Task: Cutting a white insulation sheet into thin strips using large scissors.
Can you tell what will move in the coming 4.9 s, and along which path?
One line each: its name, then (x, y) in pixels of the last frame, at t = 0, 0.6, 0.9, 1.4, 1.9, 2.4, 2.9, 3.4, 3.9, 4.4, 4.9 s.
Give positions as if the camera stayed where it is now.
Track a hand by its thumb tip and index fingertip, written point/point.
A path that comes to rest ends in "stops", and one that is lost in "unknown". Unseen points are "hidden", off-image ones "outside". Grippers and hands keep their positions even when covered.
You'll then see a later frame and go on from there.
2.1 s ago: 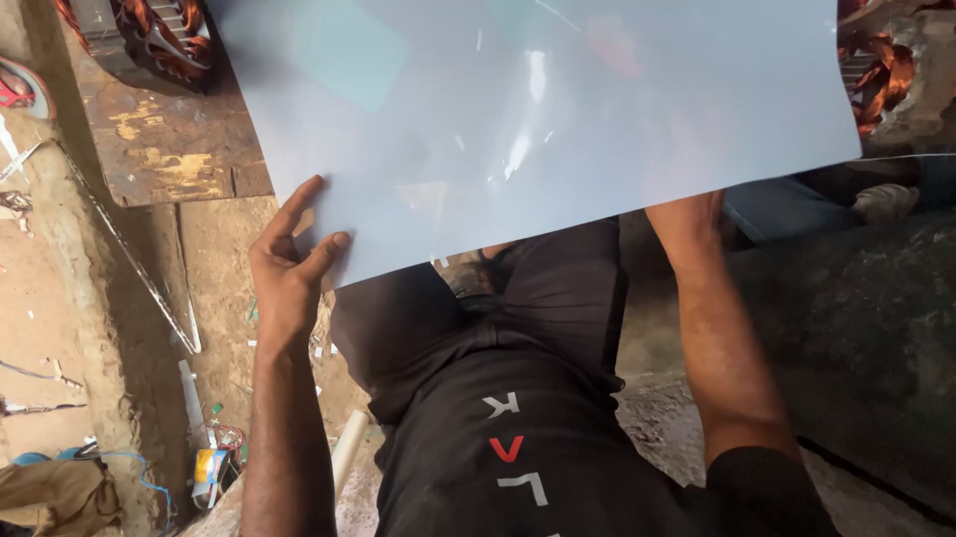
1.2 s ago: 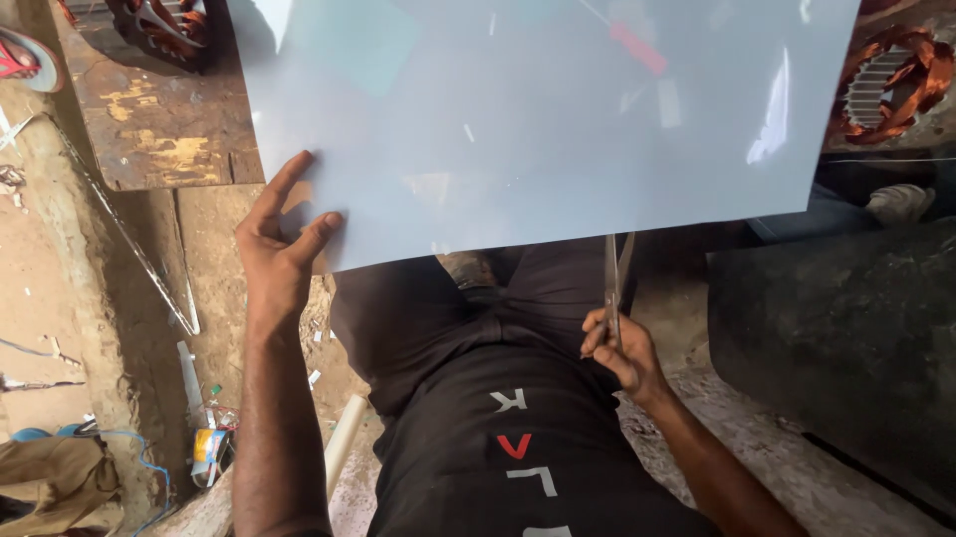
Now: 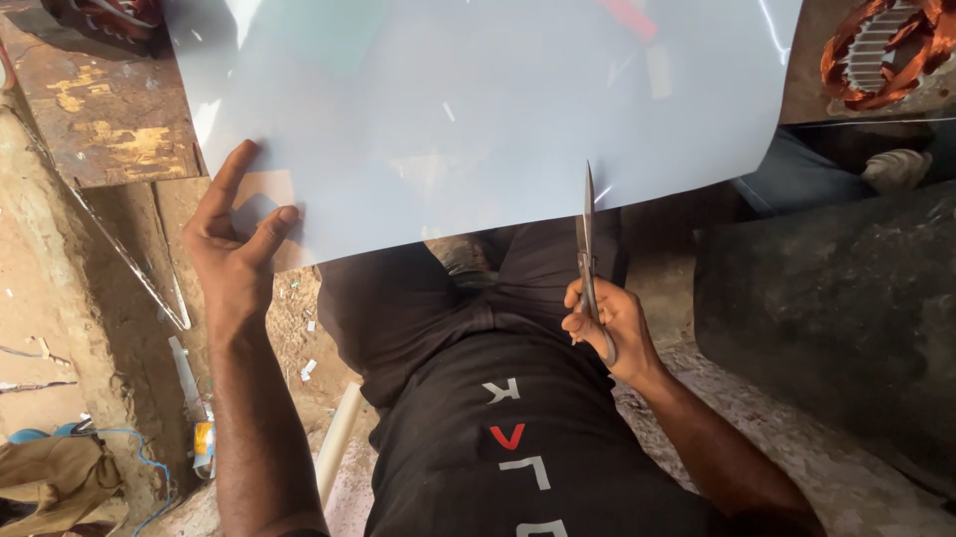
large white insulation sheet: (485, 82) (484, 79) (484, 83) (480, 88) (475, 93) (474, 99) (470, 103) (473, 105) (451, 118) (445, 126) (390, 128)
large metal scissors: (587, 265) (587, 263) (593, 246) (592, 228) (589, 199) (589, 173) (585, 143) (588, 106) (593, 76) (589, 64) (588, 34)
left hand: (299, 212)/(252, 145) (298, 211)/(249, 144) (302, 217)/(255, 153) (307, 235)/(258, 172) (305, 245)/(258, 184) (303, 249)/(258, 187) (302, 256)/(257, 192) (302, 262)/(262, 199) (306, 275)/(269, 211) stops
right hand: (563, 319)/(569, 307) (565, 314)/(570, 312) (568, 305)/(572, 296) (566, 285)/(570, 282) (559, 257)/(567, 264) (559, 235)/(563, 240) (553, 204)/(549, 203) (568, 169)/(570, 191) (571, 141)/(562, 164) (570, 121)/(574, 161) (558, 94)/(562, 127)

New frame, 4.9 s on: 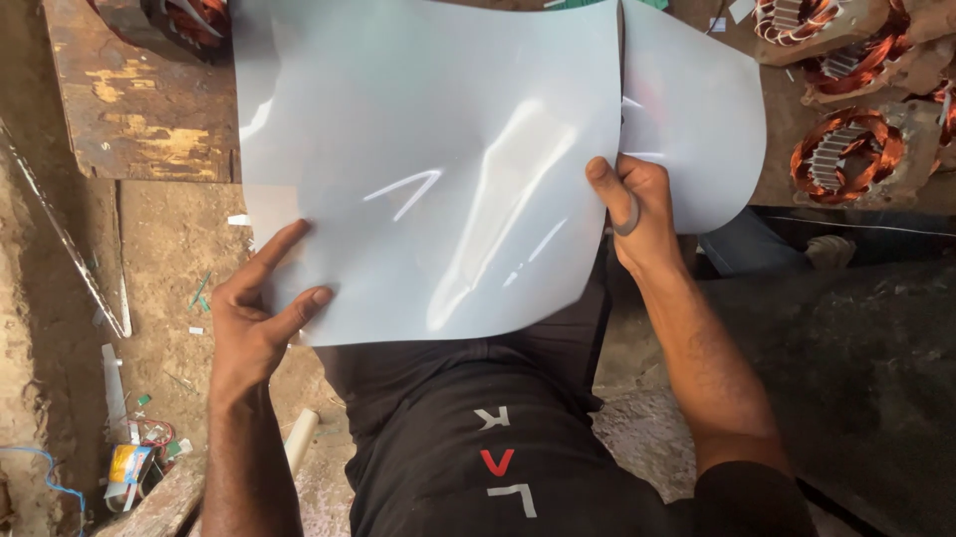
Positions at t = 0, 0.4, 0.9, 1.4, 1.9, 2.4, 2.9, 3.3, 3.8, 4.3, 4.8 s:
large white insulation sheet: (433, 167) (421, 131) (436, 117) (417, 123) (411, 154) (417, 140) (420, 150) (426, 145) (431, 149) (449, 142) (454, 142)
large metal scissors: (621, 116) (628, 83) (687, 97) (679, 77) (668, 116) (722, 144) (716, 131) (722, 105) (726, 99) (725, 96) (714, 117)
narrow white insulation sheet piece: hidden (733, 124) (733, 124) (733, 124) (685, 137) (735, 165) (723, 158) (728, 156) (733, 162) stops
left hand: (331, 295)/(300, 228) (333, 282)/(299, 215) (329, 237)/(289, 188) (313, 244)/(290, 202) (306, 264)/(298, 217) (310, 249)/(306, 205) (313, 254)/(309, 210) (321, 252)/(318, 207) (325, 254)/(322, 208) (332, 247)/(328, 198) (343, 251)/(335, 196)
right hand: (592, 161)/(585, 188) (597, 131)/(598, 164) (694, 173)/(645, 157) (711, 135)/(639, 138) (626, 158)/(668, 132) (665, 192)/(742, 129) (678, 153)/(733, 108) (685, 133)/(732, 91) (679, 135)/(744, 91) (678, 131)/(752, 78) (668, 154)/(737, 108)

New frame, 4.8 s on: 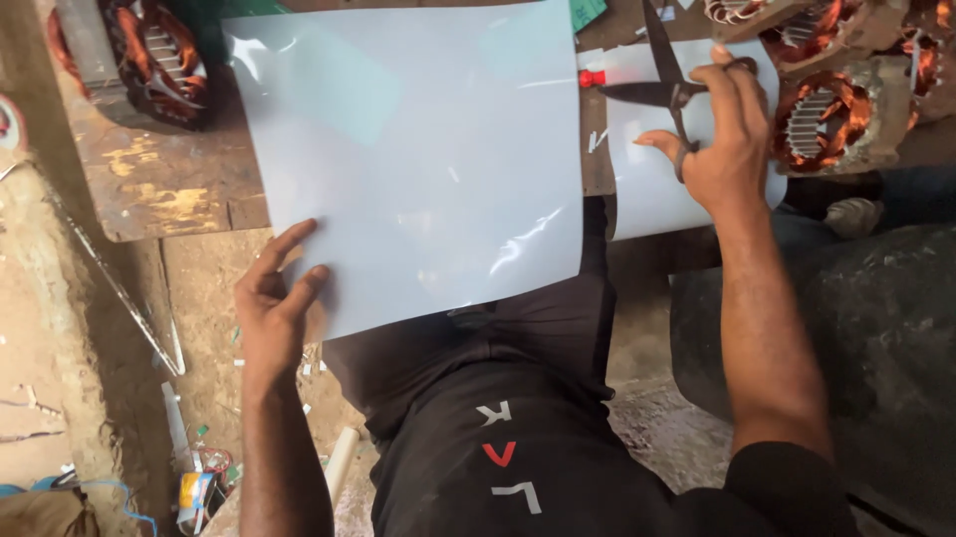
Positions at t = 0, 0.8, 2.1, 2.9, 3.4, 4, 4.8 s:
large white insulation sheet: (418, 157) (453, 144) (507, 126) (499, 120) (472, 112) (364, 144) (335, 156)
large metal scissors: (675, 94) (709, 95) (576, 229) (489, 240) (430, 228) (636, 143) (567, 264)
narrow white insulation sheet piece: (690, 137) (669, 135) stops
left hand: (325, 274)/(312, 223) (359, 273)/(328, 225) (431, 258)/(418, 223) (447, 278)/(349, 219) (443, 296)/(345, 215) (521, 340)/(498, 276) (495, 248)/(497, 246)
right hand: (636, 138)/(695, 82) (616, 155)/(639, 143) (528, 273)/(541, 265) (434, 306)/(472, 247) (460, 257)/(469, 220) (552, 190)/(577, 176) (533, 317)/(542, 317)

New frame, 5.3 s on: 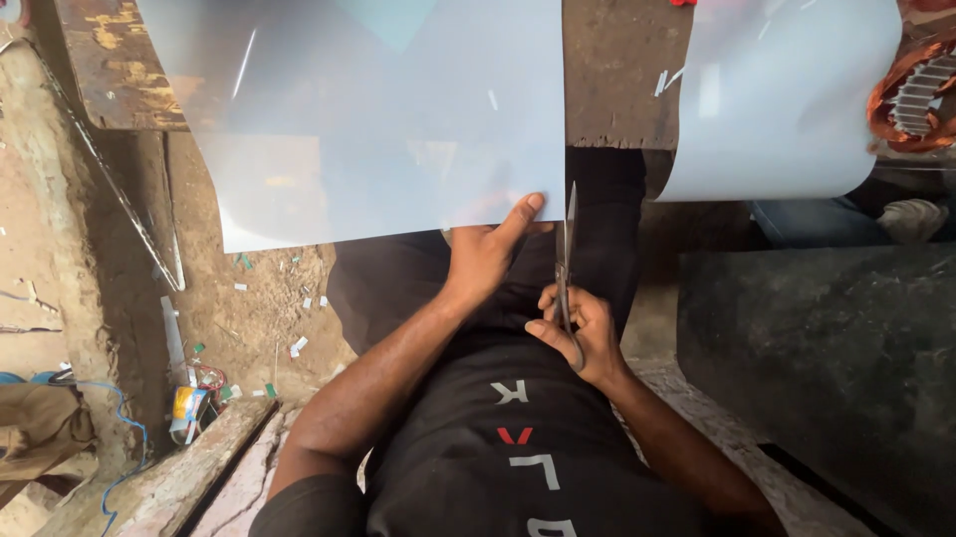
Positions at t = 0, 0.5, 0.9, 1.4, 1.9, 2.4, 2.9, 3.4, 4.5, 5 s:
large white insulation sheet: (370, 78) (368, 83) (367, 85) (370, 86) (371, 93) (378, 101) (381, 100) (385, 108) (378, 126) (368, 128)
large metal scissors: (565, 272) (562, 274) (561, 274) (562, 272) (563, 263) (565, 251) (571, 239) (576, 219) (573, 191) (580, 177)
left hand: (534, 197)/(532, 188) (532, 196)/(533, 190) (531, 199)/(534, 195) (533, 199)/(536, 194) (537, 213)/(539, 208) (538, 225)/(539, 223) (540, 231)/(541, 236) (541, 241)/(544, 243) (534, 272)/(531, 252) (528, 266)/(528, 253)
right hand: (532, 324)/(541, 309) (528, 321)/(539, 308) (529, 320)/(542, 314) (527, 318)/(541, 318) (527, 311)/(540, 312) (526, 298)/(540, 306) (535, 280)/(547, 291) (535, 265)/(542, 271) (546, 270)/(543, 246) (545, 225)/(543, 223)

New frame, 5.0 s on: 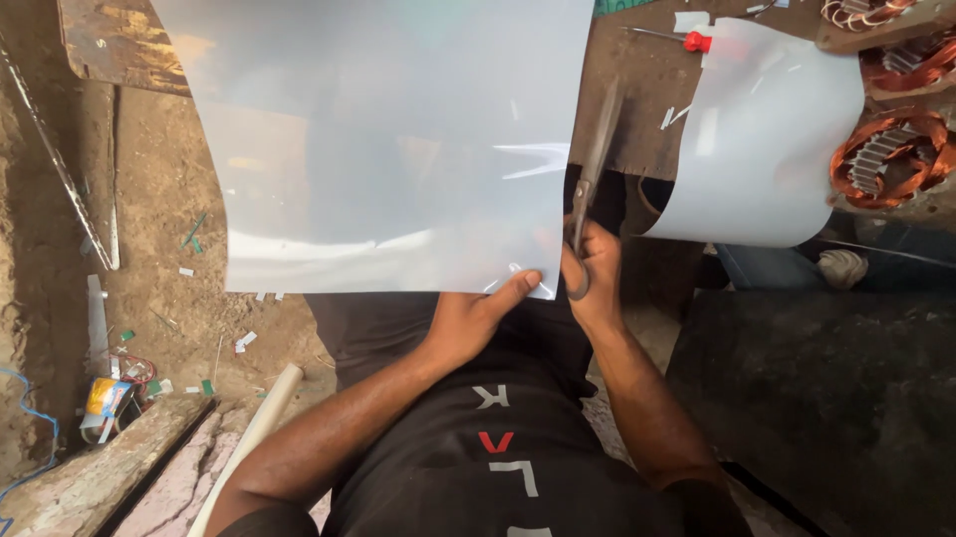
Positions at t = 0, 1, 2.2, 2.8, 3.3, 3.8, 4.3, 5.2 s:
large white insulation sheet: (382, 119) (433, 87) (432, 64) (433, 70) (428, 72) (426, 80) (424, 85) (428, 94)
large metal scissors: (586, 191) (635, 221) (574, 288) (571, 289) (570, 288) (574, 276) (580, 262) (598, 224)
left hand: (532, 275)/(531, 262) (467, 216)/(460, 199) (570, 204)/(562, 206) (569, 207)/(565, 210) (567, 207)/(563, 209) (566, 218)/(561, 216) (563, 227)/(561, 223) (562, 246)/(562, 246)
right hand: (548, 235)/(544, 233) (562, 249)/(573, 234) (535, 336)/(545, 322) (532, 332)/(542, 322) (528, 326)/(541, 330) (529, 317)/(542, 322) (534, 301)/(546, 310) (552, 270)/(555, 274)

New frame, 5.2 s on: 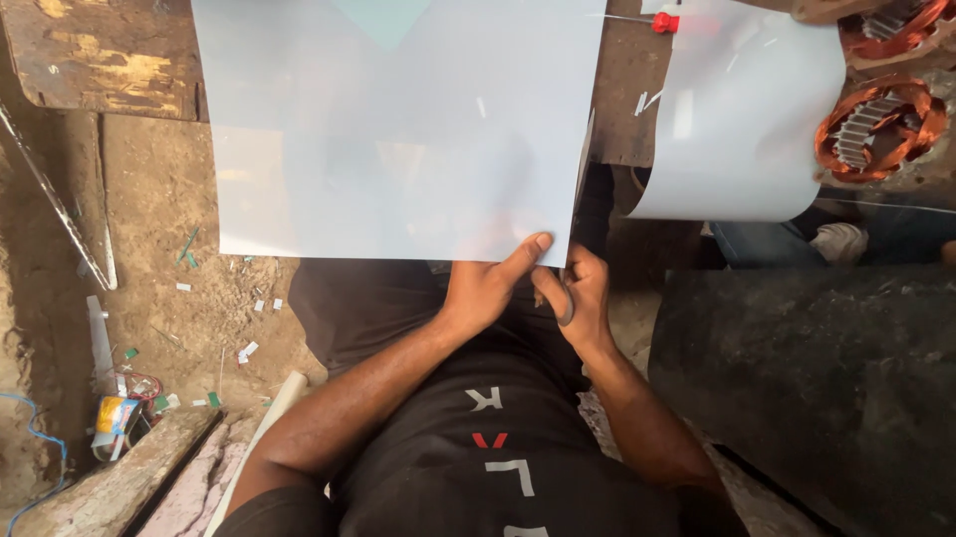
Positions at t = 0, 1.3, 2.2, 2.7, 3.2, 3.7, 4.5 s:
large white insulation sheet: (397, 92) (394, 116) (394, 137) (394, 148) (387, 162) (388, 176) (400, 158)
large metal scissors: (577, 216) (580, 191) (583, 170) (586, 156) (587, 151) (591, 143) (627, 188)
left hand: (541, 239)/(541, 239) (537, 268)/(534, 248) (533, 295)/(534, 280) (528, 310)/(530, 295) (524, 326)/(527, 312) (519, 346)/(522, 335) (519, 321)/(520, 308)
right hand: (533, 264)/(536, 268) (531, 252)/(538, 238) (539, 229)/(540, 221) (539, 212)/(538, 207) (537, 205)/(540, 201) (548, 196)/(542, 193) (576, 218)/(559, 210)

